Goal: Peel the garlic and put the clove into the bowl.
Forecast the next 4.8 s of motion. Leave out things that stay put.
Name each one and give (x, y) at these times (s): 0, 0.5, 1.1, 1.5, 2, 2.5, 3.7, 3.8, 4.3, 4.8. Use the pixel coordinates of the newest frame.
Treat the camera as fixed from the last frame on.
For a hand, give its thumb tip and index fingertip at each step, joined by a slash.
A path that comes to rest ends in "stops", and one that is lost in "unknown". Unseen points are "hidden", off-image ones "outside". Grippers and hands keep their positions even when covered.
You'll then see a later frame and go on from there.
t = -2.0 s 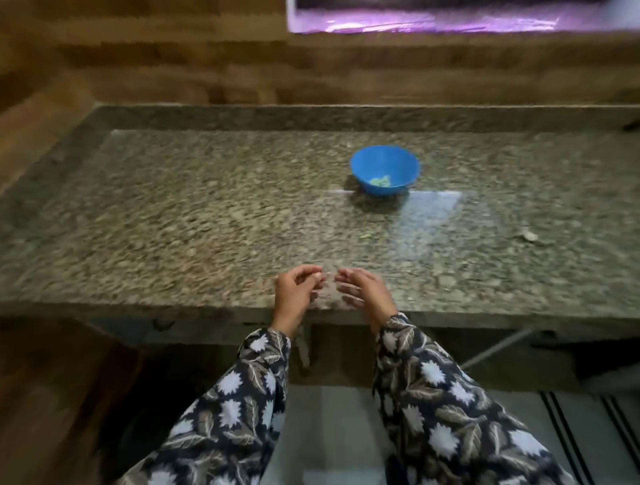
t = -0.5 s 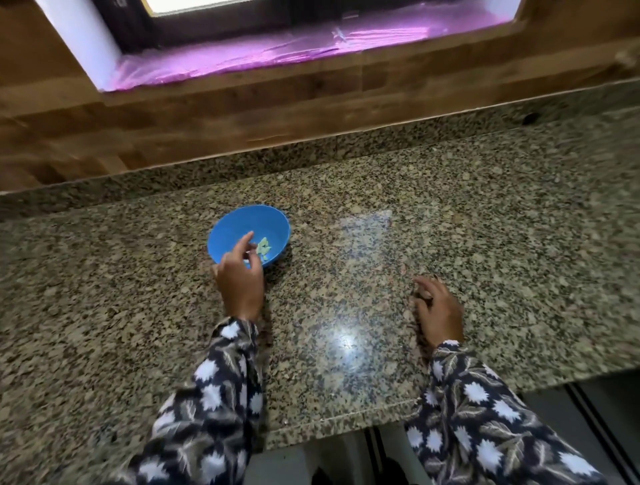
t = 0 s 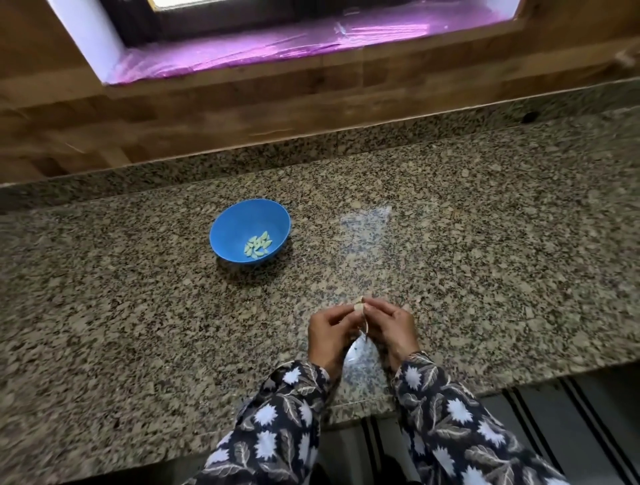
garlic cluster with stem: (359, 309) (346, 314) (393, 301) stops
garlic clove: hidden hidden (313, 316) (320, 320) (329, 325) (327, 334) (334, 324) (331, 323) (329, 324) (328, 330)
left hand: (362, 316)/(364, 308) (351, 316)/(351, 316) (317, 318)/(314, 314) (315, 304)/(314, 300) (329, 327)/(330, 319) (322, 327)/(323, 343) (330, 325)/(328, 313) (328, 326)/(325, 314) (325, 327)/(321, 315) (326, 325)/(312, 318)
right hand: (364, 311)/(361, 302) (349, 320)/(350, 313) (385, 298)/(393, 277) (330, 337)/(334, 303) (329, 325)/(322, 313) (329, 330)/(323, 326) (334, 326)/(328, 329) (334, 325)/(331, 328) (343, 324)/(342, 321) (332, 328)/(330, 320)

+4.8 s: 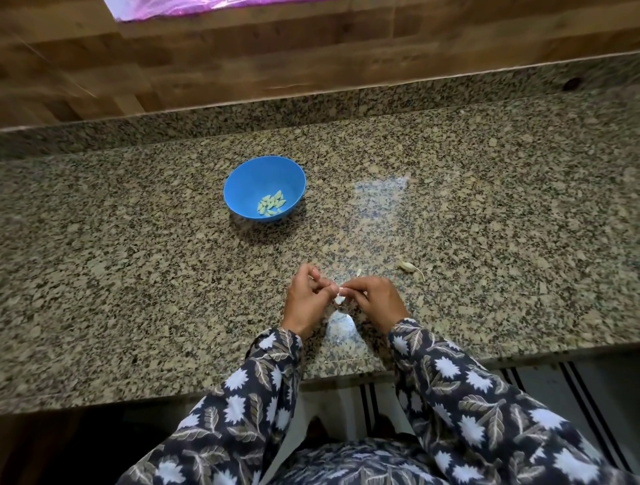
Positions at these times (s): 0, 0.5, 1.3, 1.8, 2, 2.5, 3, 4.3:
left hand: (336, 285)/(323, 277) (340, 284)/(332, 271) (332, 280)/(339, 285) (332, 280)/(339, 287) (325, 282)/(330, 291) (340, 286)/(337, 272) (339, 287)/(338, 272) (336, 286)/(338, 286)

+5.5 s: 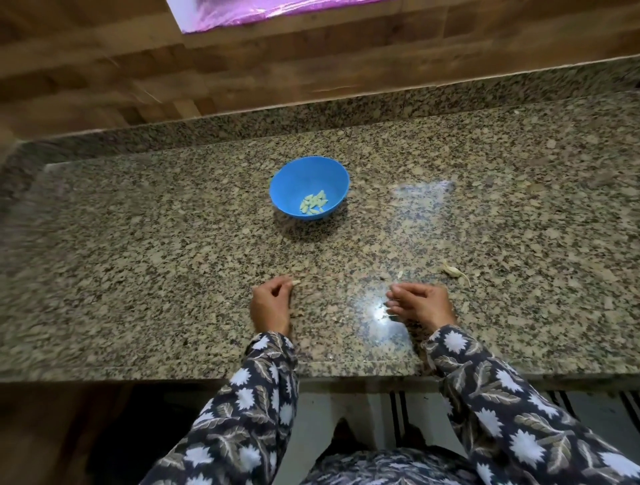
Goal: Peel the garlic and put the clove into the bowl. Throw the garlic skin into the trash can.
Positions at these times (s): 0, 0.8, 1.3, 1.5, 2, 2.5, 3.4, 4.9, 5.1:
bits of garlic skin: (386, 279) (399, 299) (409, 313) (412, 319) (440, 317) (488, 342) (332, 337) hidden hidden
left hand: (287, 281)/(286, 276) (422, 292)/(418, 272) (374, 325)/(381, 313) (405, 306)/(413, 296) (351, 310)/(325, 274) (461, 346)/(471, 316) (258, 344)/(262, 339) outside outside
right hand: (394, 291)/(391, 289) (450, 302)/(445, 296) (412, 292)/(404, 294) (412, 298)/(396, 297) (437, 297)/(435, 296) (492, 313)/(497, 325) (323, 312)/(330, 325) (103, 477)/(95, 481) (110, 454)/(106, 461)

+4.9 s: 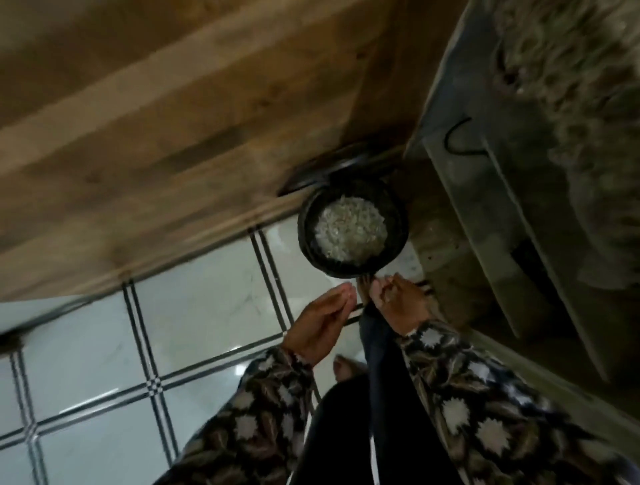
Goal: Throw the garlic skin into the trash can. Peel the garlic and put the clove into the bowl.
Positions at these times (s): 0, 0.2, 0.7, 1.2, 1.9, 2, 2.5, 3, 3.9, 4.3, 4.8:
left hand: (344, 299)/(351, 285) (338, 253)/(339, 242) (364, 218)/(360, 203) (331, 189)/(352, 185) (576, 402)/(618, 424) outside outside unknown
right hand: (376, 270)/(375, 272) (376, 233)/(370, 237) (368, 229)/(345, 246) (370, 216)/(370, 218) (629, 437)/(603, 447) outside unknown

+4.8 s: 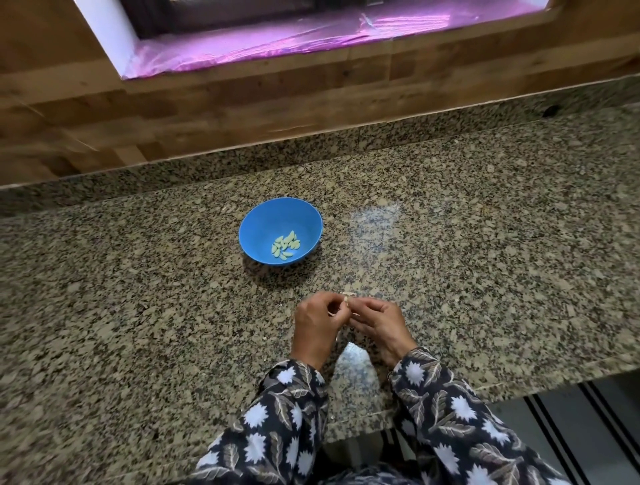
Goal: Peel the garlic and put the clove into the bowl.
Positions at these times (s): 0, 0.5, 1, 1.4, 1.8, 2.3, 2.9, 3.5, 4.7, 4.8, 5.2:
garlic cluster with stem: (346, 301) (342, 305) (375, 302) (404, 307) (416, 307) stops
garlic clove: hidden hidden hidden (383, 298) (358, 305) (331, 310) (336, 315) (342, 320) (338, 328) (334, 327) (333, 334)
left hand: (346, 300)/(344, 297) (337, 301)/(343, 306) (376, 305)/(379, 303) (384, 302)/(389, 304) (357, 307)/(360, 306) (332, 316)/(331, 310) (325, 316)/(330, 319) (341, 321)/(340, 311) (333, 329)/(331, 336) (326, 326)/(330, 321) (328, 332)/(330, 321)
right hand: (348, 303)/(346, 301) (350, 309)/(351, 302) (382, 294)/(377, 292) (403, 296)/(403, 292) (413, 294)/(412, 284) (389, 290)/(388, 274) (345, 334)/(346, 301) (339, 321)/(333, 303) (339, 326)/(343, 339) (340, 329)/(338, 338) (339, 337)/(344, 342)

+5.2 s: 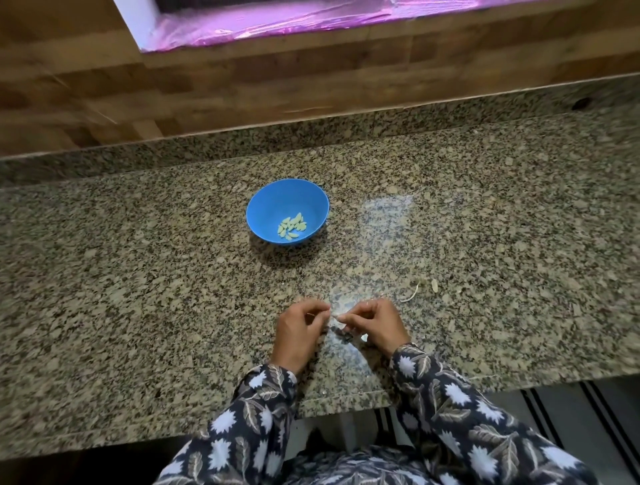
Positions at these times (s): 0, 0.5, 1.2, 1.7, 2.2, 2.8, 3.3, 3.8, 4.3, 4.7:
garlic clove: (331, 314) (343, 307) (340, 312) (338, 312) (335, 310) (341, 312) (342, 309) (336, 304) stops
left hand: (326, 312)/(329, 302) (336, 312)/(337, 301) (337, 314)/(336, 307) (332, 318)/(335, 310) (333, 317)/(331, 303) (335, 315)/(334, 304) (324, 316)/(329, 300) (334, 312)/(331, 297) (340, 315)/(336, 297) (334, 313)/(333, 300)
right hand: (336, 317)/(341, 322) (345, 310)/(339, 313) (345, 311)/(339, 312) (343, 315)/(335, 317) (343, 314)/(344, 304) (345, 312)/(343, 309) (346, 309)/(344, 306) (339, 309)/(339, 295) (343, 309)/(341, 299) (347, 303)/(343, 303)

